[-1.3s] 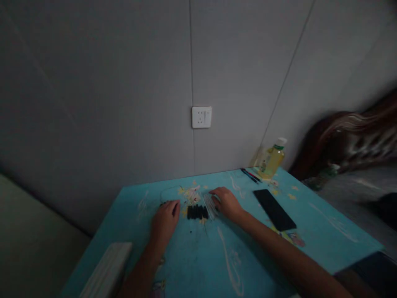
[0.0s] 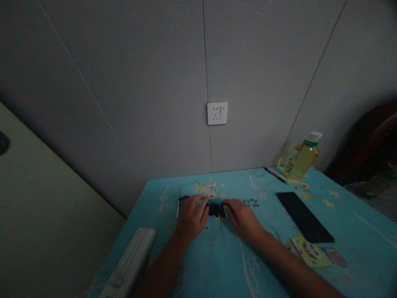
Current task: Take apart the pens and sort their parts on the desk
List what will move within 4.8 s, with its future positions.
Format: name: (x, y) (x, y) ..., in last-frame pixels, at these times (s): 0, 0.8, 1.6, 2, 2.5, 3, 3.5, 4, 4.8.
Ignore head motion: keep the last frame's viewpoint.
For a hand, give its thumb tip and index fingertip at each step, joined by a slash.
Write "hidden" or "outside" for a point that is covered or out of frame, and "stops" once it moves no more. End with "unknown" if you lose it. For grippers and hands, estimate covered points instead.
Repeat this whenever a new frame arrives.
blue pen barrel: (214, 204) (222, 217) (222, 217) (221, 214) (220, 216) (220, 217) (220, 218) stops
left hand: (206, 208)/(209, 198) (222, 222)/(221, 218) (220, 221)/(219, 216) (219, 220)/(219, 215) (219, 221)/(218, 216) (220, 221)/(218, 217) (220, 222)/(219, 218) (223, 225)/(223, 222) (223, 227)/(222, 225)
right hand: (227, 208)/(222, 204) (230, 217)/(229, 223) (230, 215)/(226, 219) (232, 214)/(226, 213) (265, 204)/(263, 202) (264, 206)/(259, 199) (263, 199)/(259, 193) (229, 219)/(233, 231) (229, 223)/(227, 226)

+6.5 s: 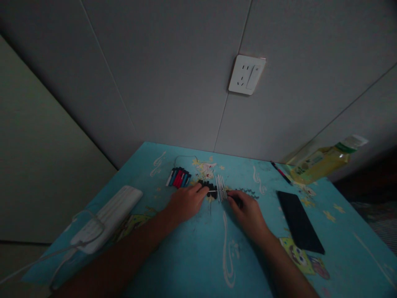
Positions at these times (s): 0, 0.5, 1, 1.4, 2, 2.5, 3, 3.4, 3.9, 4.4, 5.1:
black pen grip: (234, 198) (236, 201) (240, 196) (243, 197) (205, 184) (191, 182) (195, 184) (198, 186) (198, 186) (198, 186) hidden
white pen refill: (212, 191) (218, 197) (210, 184) (206, 177) (195, 165) (194, 164) (212, 189) (225, 188) (224, 187) (222, 187) hidden
left hand: (203, 194)/(206, 192) (205, 200)/(210, 196) (199, 189)/(201, 189) (196, 184)/(197, 183) (185, 174)/(187, 173) (185, 174)/(186, 174) (201, 191)/(205, 189) (195, 185)/(194, 184) (191, 184)/(192, 180) (194, 185)/(194, 182) (207, 202)/(215, 193)
right hand: (232, 198)/(229, 195) (230, 200)/(225, 198) (238, 195)/(238, 196) (240, 194)/(239, 187) (208, 187)/(204, 179) (194, 186)/(197, 187) (226, 193)/(223, 191) (235, 193)/(235, 197) (231, 196)/(230, 197) (229, 196)/(227, 197) (213, 206)/(212, 200)

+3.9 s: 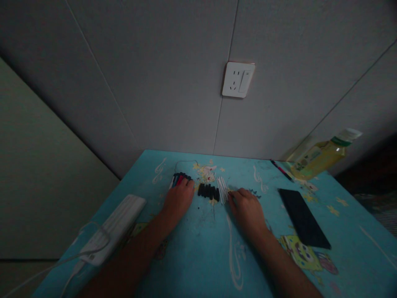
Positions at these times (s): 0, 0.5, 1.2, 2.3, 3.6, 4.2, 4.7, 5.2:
blue pen barrel: hidden hidden (216, 204) (208, 198) (187, 188) stops
left hand: (193, 189)/(193, 185) (196, 189)/(195, 186) (209, 205)/(217, 196) (204, 189)/(201, 185) (171, 172)/(172, 172) (172, 175)/(171, 174) (172, 174)/(171, 173) (176, 173)/(178, 168)
right hand: (232, 197)/(232, 198) (231, 197)/(229, 198) (215, 209)/(214, 203) (214, 208)/(211, 211) (225, 175)/(224, 174) (221, 175)/(218, 168) (280, 173)/(284, 171) (287, 171)/(290, 173)

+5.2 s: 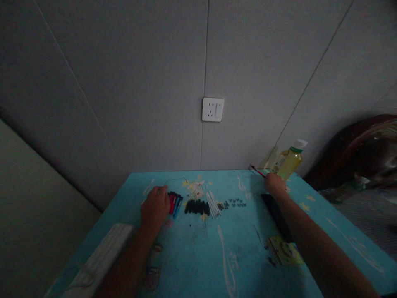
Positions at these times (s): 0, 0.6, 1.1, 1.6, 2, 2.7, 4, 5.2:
red pen barrel: (260, 173) (210, 206) (217, 213) (218, 212) (215, 212) (213, 213) (203, 215) (207, 218)
left hand: (166, 193)/(167, 188) (200, 212)/(204, 207) (203, 220)/(205, 214) (202, 220)/(202, 220) (202, 220)/(202, 218) (201, 219)/(202, 217) (201, 216)/(200, 216) (206, 224)/(203, 225)
right hand: (264, 178)/(267, 179) (210, 211)/(203, 212) (214, 212)/(215, 222) (213, 217)/(211, 215) (216, 212)/(216, 220) (215, 214)/(212, 215) (211, 187)/(207, 179) (213, 224)/(210, 222)

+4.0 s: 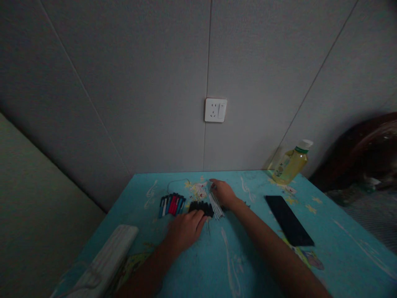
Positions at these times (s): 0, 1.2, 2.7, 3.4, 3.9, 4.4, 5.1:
black pen grip: hidden (217, 223) (216, 220) (218, 214) (226, 204) (208, 208) hidden
white pen refill: hidden hidden hidden (210, 217) (202, 201) (197, 195) (205, 206)
left hand: (204, 218)/(203, 218) (210, 226)/(207, 227) (206, 224)/(208, 219) (204, 220)/(206, 220) (195, 209)/(195, 211) (189, 205)/(190, 207) (200, 211)/(198, 214)
right hand: (214, 188)/(210, 180) (216, 226)/(213, 224) (217, 224)/(217, 217) (222, 217)/(218, 214) (230, 208)/(226, 203) (211, 212)/(208, 204) (212, 215)/(208, 211)

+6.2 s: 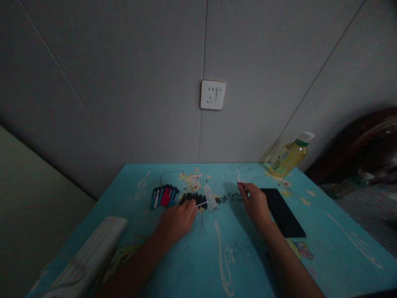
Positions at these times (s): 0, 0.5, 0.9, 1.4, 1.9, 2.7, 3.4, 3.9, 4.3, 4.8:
red pen barrel: hidden hidden hidden hidden hidden hidden (202, 211) (206, 206) (206, 210) (216, 203)
white pen refill: (202, 204) (199, 203) (200, 207) (200, 211) (217, 195) (213, 196) stops
left hand: (195, 209)/(193, 210) (186, 209)/(190, 209) (186, 214)/(192, 212) (186, 213)/(192, 213) (177, 203)/(182, 202) (181, 200)/(183, 201) (196, 208)/(204, 205) (205, 211)/(211, 204) (206, 215)/(210, 213) (208, 216)/(208, 216)
right hand: (241, 187)/(237, 185) (225, 200)/(220, 196) (209, 214)/(204, 205) (210, 215)/(206, 213) (224, 200)/(223, 202) (218, 204)/(219, 207) (204, 222)/(202, 222) (220, 202)/(218, 197) (215, 205)/(212, 205) (223, 200)/(221, 198)

